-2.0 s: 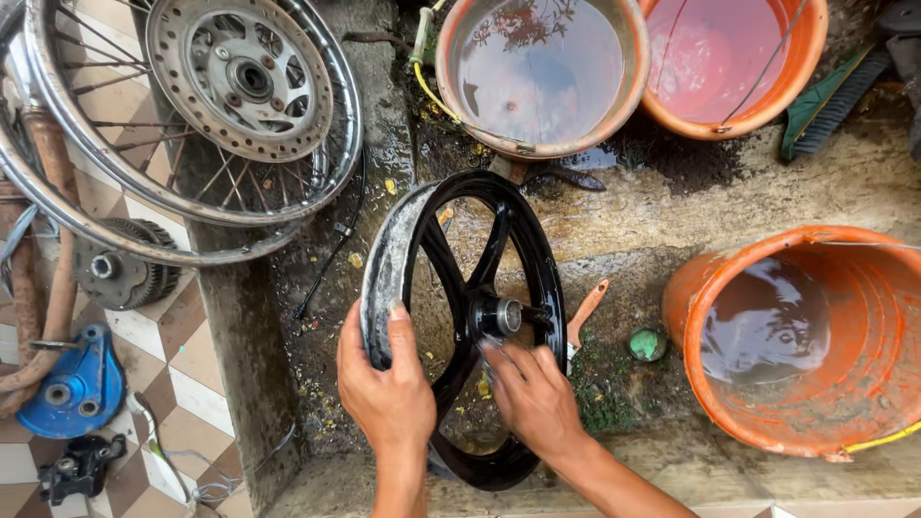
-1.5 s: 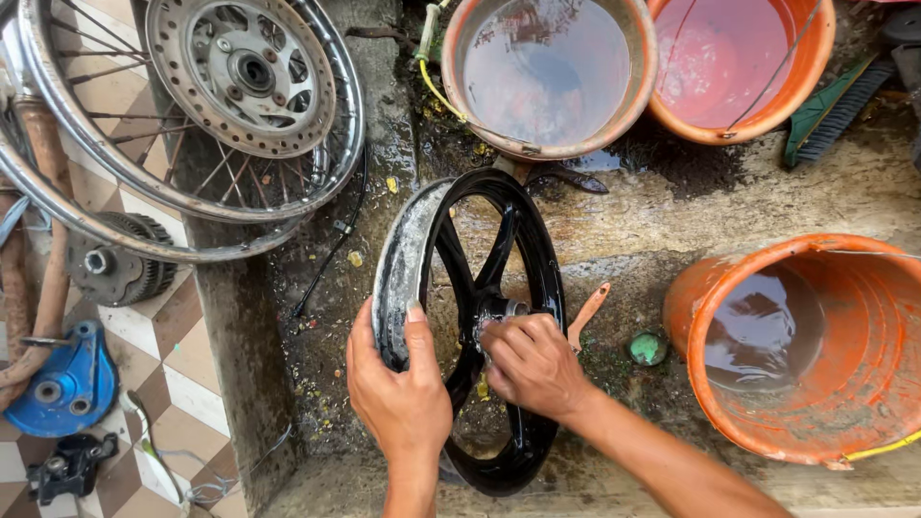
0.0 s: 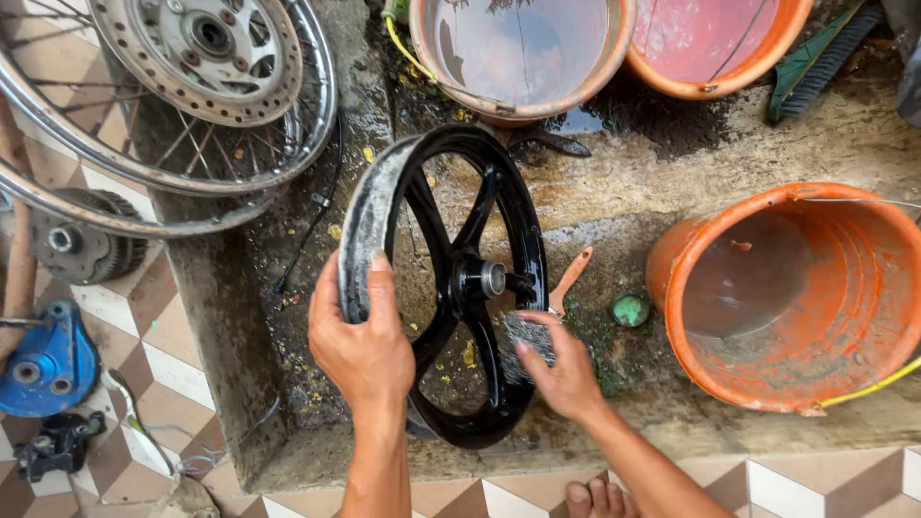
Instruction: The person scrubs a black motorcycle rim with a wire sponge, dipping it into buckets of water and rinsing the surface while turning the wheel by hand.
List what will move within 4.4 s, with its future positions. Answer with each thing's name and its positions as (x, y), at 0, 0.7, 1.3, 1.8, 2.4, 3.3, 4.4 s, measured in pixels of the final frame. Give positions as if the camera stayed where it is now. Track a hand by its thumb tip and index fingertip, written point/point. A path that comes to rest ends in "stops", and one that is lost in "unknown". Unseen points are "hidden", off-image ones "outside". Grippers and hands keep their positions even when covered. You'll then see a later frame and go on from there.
black motorcycle rim: (449, 285) (456, 277) (463, 283) (458, 272) (467, 256) (477, 285) (438, 298)
steel wire sponge: (527, 342) (523, 402) (725, 309) (508, 359) (537, 201) (759, 285) (576, 218)
left hand: (378, 261)/(348, 254) (392, 262)/(352, 251) (393, 241)/(361, 235) (413, 222)/(367, 217) (434, 231)/(381, 219) (493, 397)/(436, 377) (394, 305)/(325, 271)
right hand: (509, 371)/(508, 343) (527, 397)/(529, 385) (699, 318)/(707, 296) (519, 361)/(513, 342) (540, 220)/(534, 197) (740, 292)/(771, 263) (577, 248)/(598, 222)

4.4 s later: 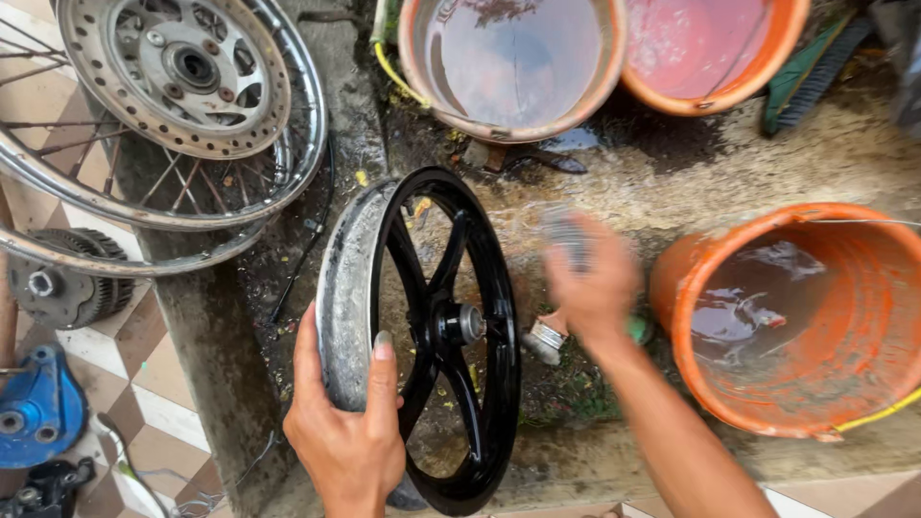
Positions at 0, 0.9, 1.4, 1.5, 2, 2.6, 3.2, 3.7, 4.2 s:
black motorcycle rim: (424, 331) (409, 315) (398, 312) (399, 315) (401, 314) (414, 318) (412, 315) (429, 324) (436, 336)
steel wire sponge: (566, 240) (481, 218) (488, 245) (492, 282) (507, 317) (425, 198) (464, 214) (471, 413) (439, 383)
left hand: (379, 341)/(310, 306) (362, 314)/(306, 277) (369, 326)/(306, 281) (368, 326)/(306, 282) (363, 315)/(302, 274) (361, 305)/(313, 272) (351, 305)/(301, 267) (385, 296)/(326, 275) (397, 293)/(339, 286)
right hand: (567, 270)/(588, 244) (490, 255)/(476, 230) (505, 266)/(487, 253) (509, 283)/(489, 268) (528, 329)/(504, 314) (443, 215)/(424, 208) (482, 237)/(461, 221) (480, 427)/(467, 402) (449, 417)/(427, 396)

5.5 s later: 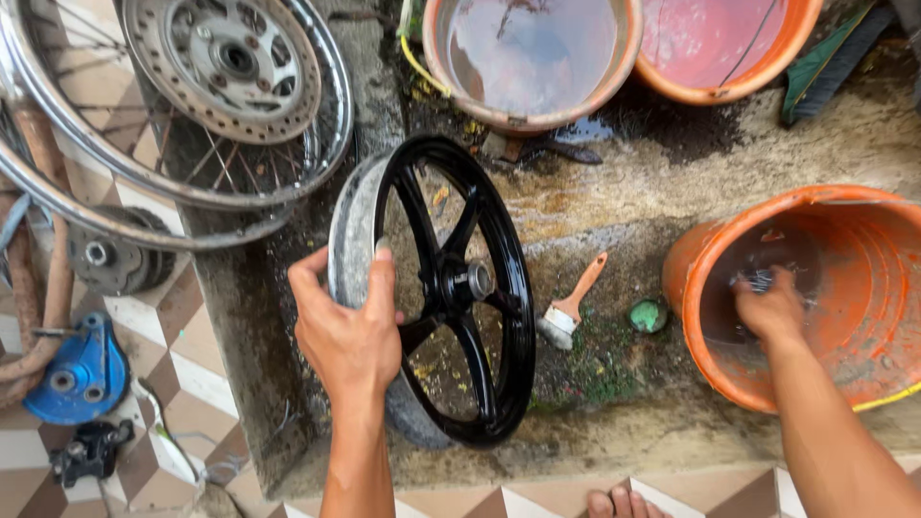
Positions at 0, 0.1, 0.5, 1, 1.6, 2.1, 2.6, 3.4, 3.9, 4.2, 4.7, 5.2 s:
black motorcycle rim: (436, 288) (433, 292) (428, 290) (440, 298) (461, 331) (474, 319) (465, 318) (491, 383) (502, 404) (513, 388) (498, 383) (419, 425)
steel wire sponge: (757, 282) (735, 276) (457, 317) (542, 345) (747, 285) (469, 400) (545, 314) (755, 300) (649, 367) (494, 407) (475, 434) (479, 399)
left hand: (383, 252)/(338, 258) (383, 255)/(337, 260) (390, 246)/(334, 254) (490, 402)/(361, 388) (450, 399)/(392, 379) (419, 355)/(373, 310) (388, 330)/(352, 292) (503, 389)/(463, 355) (529, 420)/(490, 386) (506, 420)/(485, 379) (480, 428)/(447, 393) (457, 434)/(420, 373)
right hand: (739, 270)/(773, 259) (733, 275)/(754, 264) (464, 340)/(455, 304) (546, 358)/(546, 328) (735, 283)/(764, 264) (477, 398)/(477, 354) (539, 301)/(535, 280) (743, 319)/(748, 282) (628, 355)/(633, 343) (528, 427)/(524, 419) (510, 434)/(504, 425) (502, 417)/(488, 387)

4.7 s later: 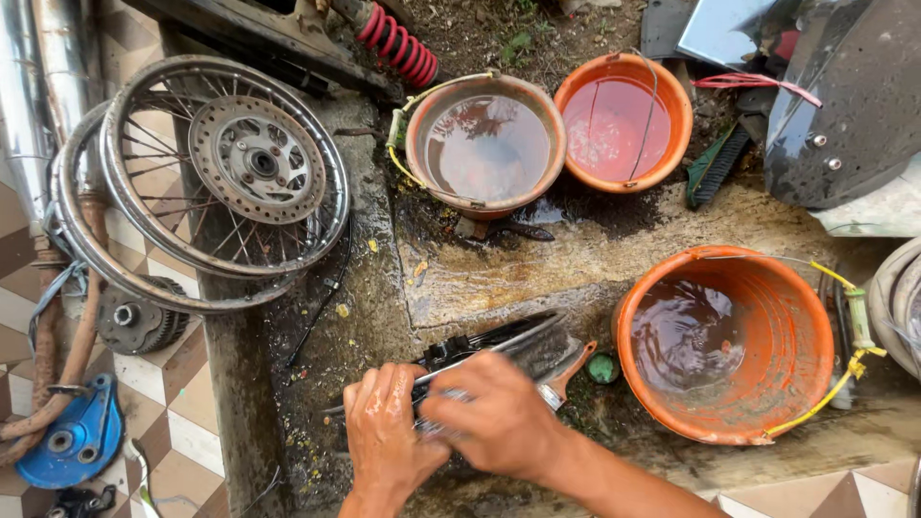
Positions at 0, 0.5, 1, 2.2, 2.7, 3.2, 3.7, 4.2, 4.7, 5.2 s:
black motorcycle rim: (458, 374) (397, 398) (379, 397) (410, 370) (412, 372) (396, 396) (410, 381) (426, 366) (422, 360) (417, 364)
steel wire sponge: (439, 409) (445, 391) (435, 390) (495, 339) (442, 355) (417, 390) (521, 344) (712, 297) (517, 353) (467, 361)
left hand: (445, 412)/(419, 379) (426, 408)/(400, 355) (402, 405)/(399, 356) (410, 398)/(369, 364) (389, 406)/(355, 370) (374, 416)/(334, 384) (365, 415)/(331, 374) (424, 409)/(385, 346) (416, 392)/(384, 337) (410, 401)/(373, 348)
right hand: (467, 411)/(460, 398) (462, 406)/(451, 378) (466, 409)/(447, 386) (479, 344)/(472, 326) (460, 376)/(432, 364) (435, 390)/(411, 374) (523, 359)/(509, 331) (682, 294)/(727, 280) (521, 382)/(527, 339) (451, 359)/(452, 360)

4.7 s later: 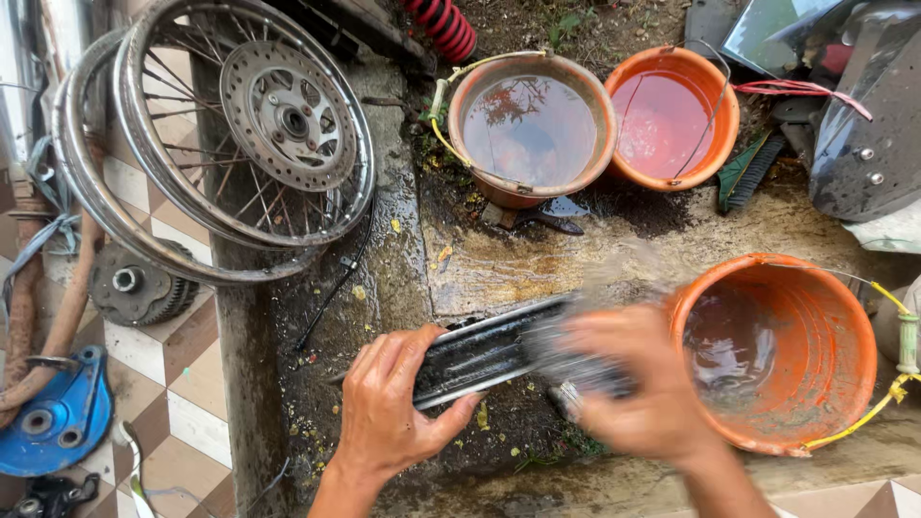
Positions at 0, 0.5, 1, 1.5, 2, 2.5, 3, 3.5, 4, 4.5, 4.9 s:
black motorcycle rim: (475, 357) (464, 361) (461, 378) (478, 361) (474, 362) (496, 343) (493, 352) (489, 350) (482, 355) (452, 370) (534, 324)
steel wire sponge: (576, 353) (523, 359) (545, 364) (609, 340) (533, 365) (728, 328) (580, 335) (576, 337) (574, 331) (736, 301) (718, 327)
left hand: (467, 392)/(433, 330) (454, 401)/(415, 341) (440, 400)/(405, 344) (429, 406)/(397, 347) (492, 394)/(459, 313) (494, 393)/(448, 315) (485, 384)/(448, 329) (475, 387)/(439, 334) (453, 388)/(418, 341) (497, 382)/(490, 314) (490, 375)/(474, 323)
right hand: (579, 384)/(588, 338) (504, 357)/(506, 357) (527, 347)/(533, 338) (590, 358)/(603, 321) (559, 381)/(568, 351) (709, 329)/(730, 314) (559, 346)/(555, 316) (593, 352)/(574, 325) (590, 354)/(568, 329) (720, 310)/(737, 297) (716, 322)/(718, 312)

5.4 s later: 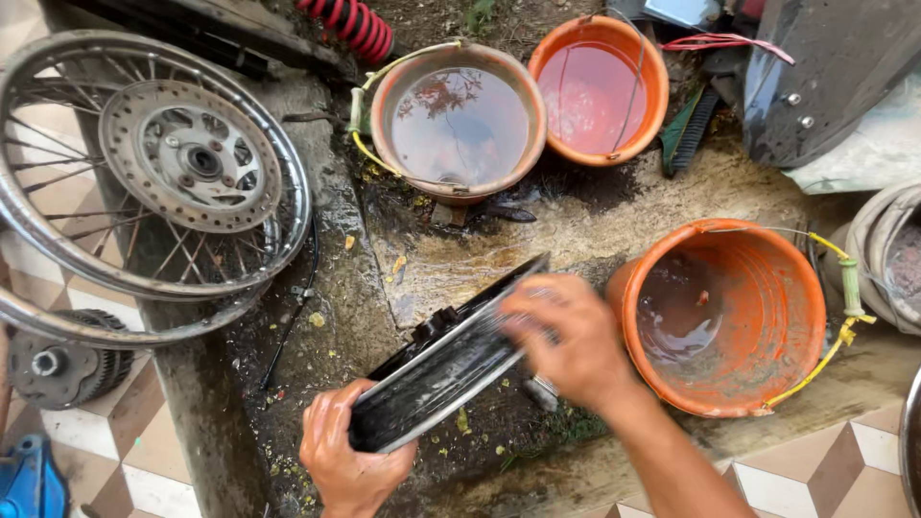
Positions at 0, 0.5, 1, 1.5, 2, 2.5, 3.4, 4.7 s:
black motorcycle rim: (443, 366) (438, 361) (446, 355) (458, 357) (466, 354) (430, 402) (467, 379) (479, 341)
steel wire sponge: (524, 319) (457, 352) (448, 374) (412, 427) (379, 433) (661, 277) (553, 326) (415, 398)
left hand: (406, 411)/(372, 386) (405, 403)/(374, 379) (413, 400)/(376, 377) (403, 411)/(370, 395) (405, 424)/(375, 396) (387, 471)/(340, 426) (487, 420)/(438, 369) (464, 393)/(377, 348)
right hand: (504, 327)/(499, 311) (477, 364)/(459, 354) (472, 374)/(448, 367) (431, 428)/(415, 417) (403, 451)/(388, 437) (645, 270)/(652, 260) (549, 351)/(549, 310) (450, 432)/(433, 415)

